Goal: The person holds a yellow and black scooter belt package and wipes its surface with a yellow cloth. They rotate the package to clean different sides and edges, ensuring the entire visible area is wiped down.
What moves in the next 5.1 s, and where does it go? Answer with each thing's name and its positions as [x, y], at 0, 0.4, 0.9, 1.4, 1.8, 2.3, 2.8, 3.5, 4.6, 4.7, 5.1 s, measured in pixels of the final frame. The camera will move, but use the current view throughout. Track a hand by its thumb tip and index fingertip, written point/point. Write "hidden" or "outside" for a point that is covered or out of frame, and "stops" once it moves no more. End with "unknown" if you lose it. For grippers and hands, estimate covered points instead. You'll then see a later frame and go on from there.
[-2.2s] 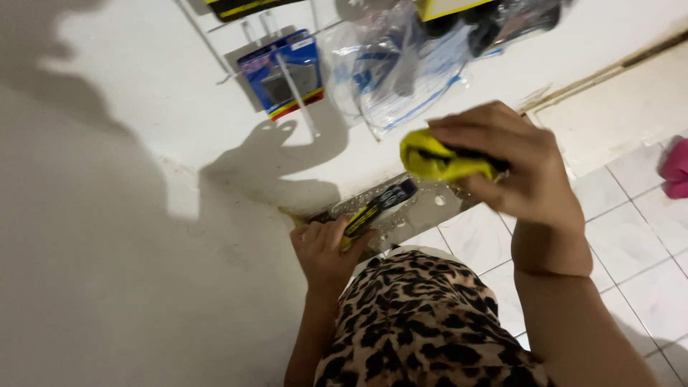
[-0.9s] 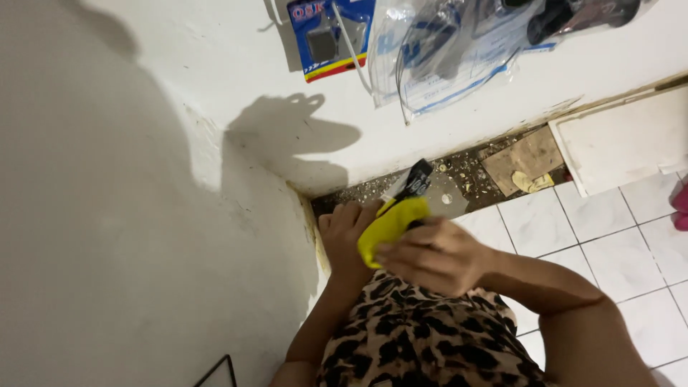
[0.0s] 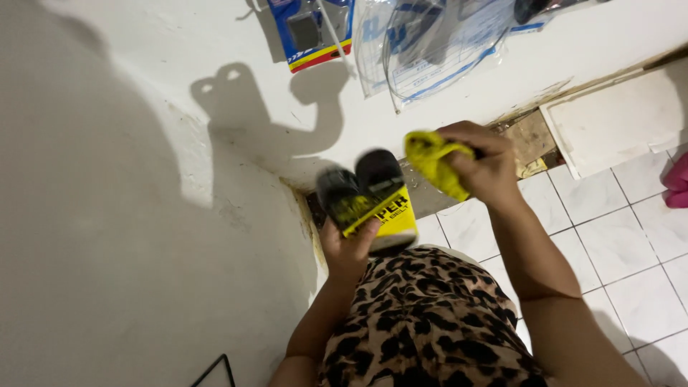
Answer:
yellow and black scooter belt package: [371, 204] [378, 214] [382, 219] [385, 223] [384, 220] [382, 220] [386, 219] [380, 209] [386, 204] [394, 218] [377, 205]
yellow cloth with black handle: [439, 162] [419, 205] [412, 191] [471, 147] [445, 173] [451, 175] [456, 173] [432, 229] [420, 245] [444, 184] [453, 177]
left hand: [386, 218]/[366, 200] [365, 210]/[380, 196] [374, 206]/[374, 204] [370, 210]/[381, 223] [373, 204]/[381, 223] [370, 204]/[382, 213] [371, 206]/[383, 214] [367, 199]/[383, 207] [371, 198]/[386, 203] [380, 204]/[390, 216] [367, 203]/[374, 199]
right hand: [448, 148]/[442, 134] [437, 216]/[424, 190] [424, 203]/[416, 183] [482, 152]/[486, 136] [465, 184]/[483, 143] [432, 193]/[475, 167] [445, 185]/[486, 167] [450, 249]/[449, 231] [439, 256]/[434, 241] [452, 206]/[466, 189] [452, 190]/[467, 155]

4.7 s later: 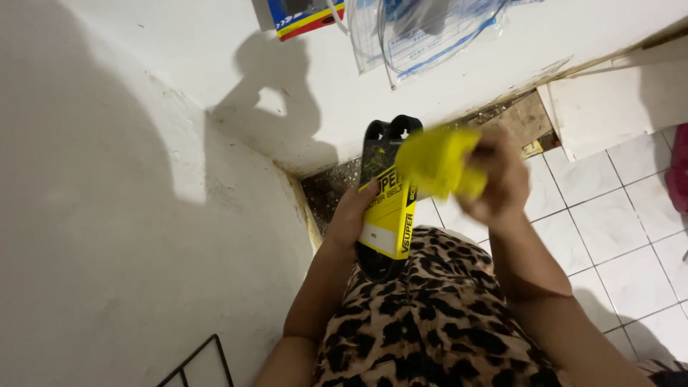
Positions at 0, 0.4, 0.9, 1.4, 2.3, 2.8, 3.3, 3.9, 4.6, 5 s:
yellow and black scooter belt package: [388, 199] [371, 185] [363, 183] [364, 181] [337, 168] [356, 174] [328, 167] [333, 159] [358, 172] [354, 170]
yellow cloth with black handle: [440, 161] [449, 154] [435, 206] [428, 190] [415, 217] [420, 188] [408, 214] [438, 176] [456, 166] [432, 180]
left hand: [374, 185]/[384, 197] [360, 183]/[367, 179] [363, 191]/[357, 170] [360, 191]/[357, 176] [334, 179]/[333, 165] [353, 181]/[349, 167] [317, 175]/[318, 170] [336, 188]/[329, 171] [365, 191]/[370, 185] [365, 194]/[368, 185]
right hand: [447, 184]/[462, 166] [448, 168]/[463, 131] [444, 206]/[431, 184] [431, 199]/[434, 175] [417, 222]/[414, 204] [421, 197]/[422, 174] [404, 218]/[405, 204] [438, 184]/[446, 175] [450, 167]/[462, 164] [428, 178]/[439, 181]

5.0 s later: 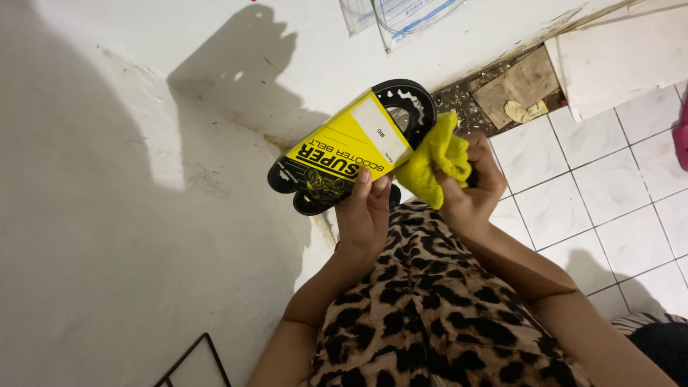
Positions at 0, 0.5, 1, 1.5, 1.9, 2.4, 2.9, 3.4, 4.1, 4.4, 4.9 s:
yellow and black scooter belt package: [350, 147] [345, 143] [375, 154] [388, 158] [374, 148] [360, 140] [341, 144] [353, 141] [368, 148] [370, 148] [358, 139]
yellow cloth with black handle: [436, 159] [418, 170] [496, 130] [482, 149] [478, 142] [480, 133] [433, 152] [474, 127] [445, 136] [452, 133] [385, 175]
left hand: [363, 173]/[366, 163] [354, 165]/[362, 146] [374, 167]/[375, 186] [374, 178]/[388, 172] [363, 170]/[371, 158] [351, 162]/[358, 153] [343, 167]/[356, 144] [356, 157]/[351, 151] [317, 156]/[368, 138] [326, 157]/[378, 146] [324, 166]/[361, 154]
right hand: [432, 157]/[444, 160] [416, 170]/[429, 170] [501, 130]/[503, 113] [494, 163]/[480, 138] [486, 165]/[476, 132] [474, 144]/[478, 126] [430, 155]/[433, 145] [468, 133]/[475, 111] [449, 142]/[449, 126] [451, 142]/[465, 122] [405, 196]/[388, 183]

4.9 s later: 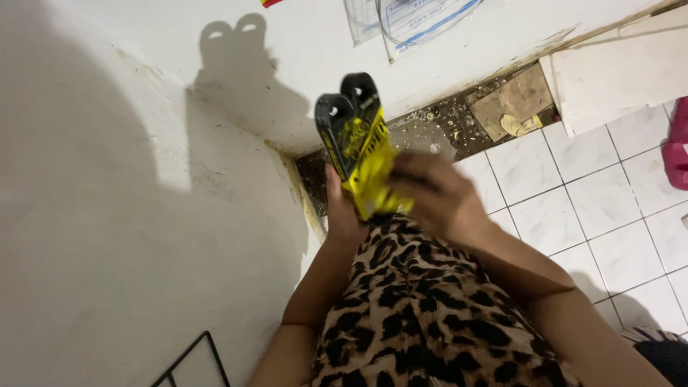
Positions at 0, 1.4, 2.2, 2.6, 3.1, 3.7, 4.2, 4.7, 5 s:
yellow and black scooter belt package: [358, 146] [349, 156] [373, 160] [360, 150] [380, 169] [380, 158] [392, 132] [393, 147] [392, 171]
yellow cloth with black handle: [385, 181] [410, 162] [412, 152] [385, 174] [416, 138] [397, 161] [380, 185] [380, 198] [451, 117]
left hand: [324, 172]/[361, 161] [355, 191]/[339, 162] [386, 201]/[362, 165] [333, 184]/[363, 175] [359, 188]/[380, 179] [353, 180]/[379, 172] [370, 179]/[396, 174] [362, 191]/[383, 188] [367, 185]/[385, 198]
right hand: [404, 201]/[387, 189] [417, 178]/[405, 176] [413, 181]/[407, 174] [399, 198]/[384, 191] [416, 174]/[407, 159] [402, 197]/[394, 183] [401, 226]/[382, 205] [389, 231]/[380, 223] [444, 146]/[444, 137]

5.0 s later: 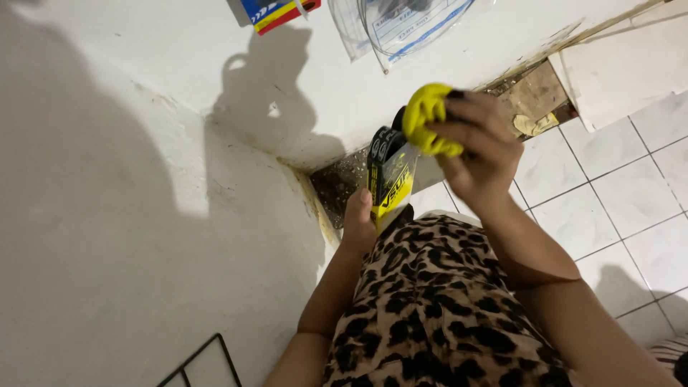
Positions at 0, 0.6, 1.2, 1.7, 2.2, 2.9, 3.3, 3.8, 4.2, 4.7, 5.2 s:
yellow and black scooter belt package: [392, 175] [401, 182] [400, 179] [382, 174] [391, 182] [385, 174] [340, 149] [350, 152] [374, 148] [365, 149] [365, 154]
yellow cloth with black handle: [431, 119] [436, 121] [449, 100] [484, 115] [412, 138] [409, 116] [382, 186] [420, 162] [449, 127] [434, 148] [415, 161]
left hand: [369, 191]/[388, 202] [381, 186]/[384, 212] [361, 157]/[415, 164] [335, 178]/[403, 163] [383, 178]/[368, 141] [380, 174]/[361, 139] [330, 164]/[320, 156] [340, 165]/[350, 156] [372, 170]/[381, 169] [364, 169]/[375, 169] [364, 173]/[377, 173]
right hand: [426, 146]/[427, 138] [435, 137]/[432, 131] [446, 110]/[455, 104] [493, 127]/[497, 106] [414, 160]/[412, 160] [409, 135]/[403, 125] [393, 212]/[379, 206] [426, 188]/[417, 171] [450, 141]/[451, 136] [419, 167]/[425, 163] [403, 178]/[404, 178]

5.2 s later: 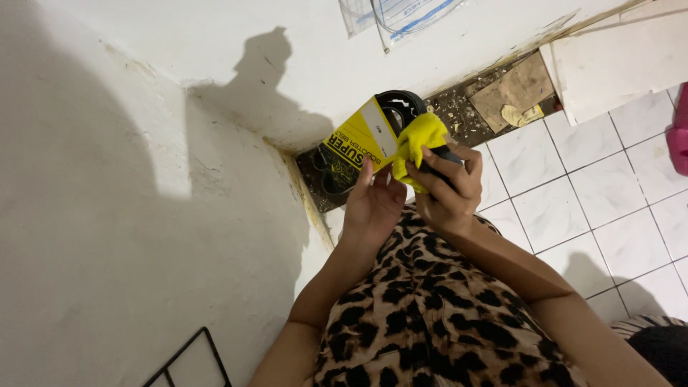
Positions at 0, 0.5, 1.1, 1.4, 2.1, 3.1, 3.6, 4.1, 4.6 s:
yellow and black scooter belt package: [364, 141] [353, 134] [348, 156] [362, 144] [345, 149] [370, 142] [362, 143] [352, 144] [357, 103]
yellow cloth with black handle: [420, 151] [385, 177] [429, 170] [367, 225] [392, 179] [372, 194] [372, 178] [412, 128] [384, 151]
left hand: [363, 160]/[376, 161] [359, 155]/[375, 156] [329, 165]/[336, 137] [320, 161]/[341, 146] [303, 163]/[339, 130] [329, 170]/[359, 148] [328, 170]/[355, 151] [343, 166]/[347, 136] [336, 144]/[341, 122]
right hand: [407, 169]/[408, 168] [387, 193]/[381, 196] [437, 205]/[427, 195] [390, 260]/[383, 252] [408, 211]/[396, 206] [373, 207]/[371, 210] [377, 196]/[370, 194] [408, 141]/[402, 147] [384, 175]/[380, 171]

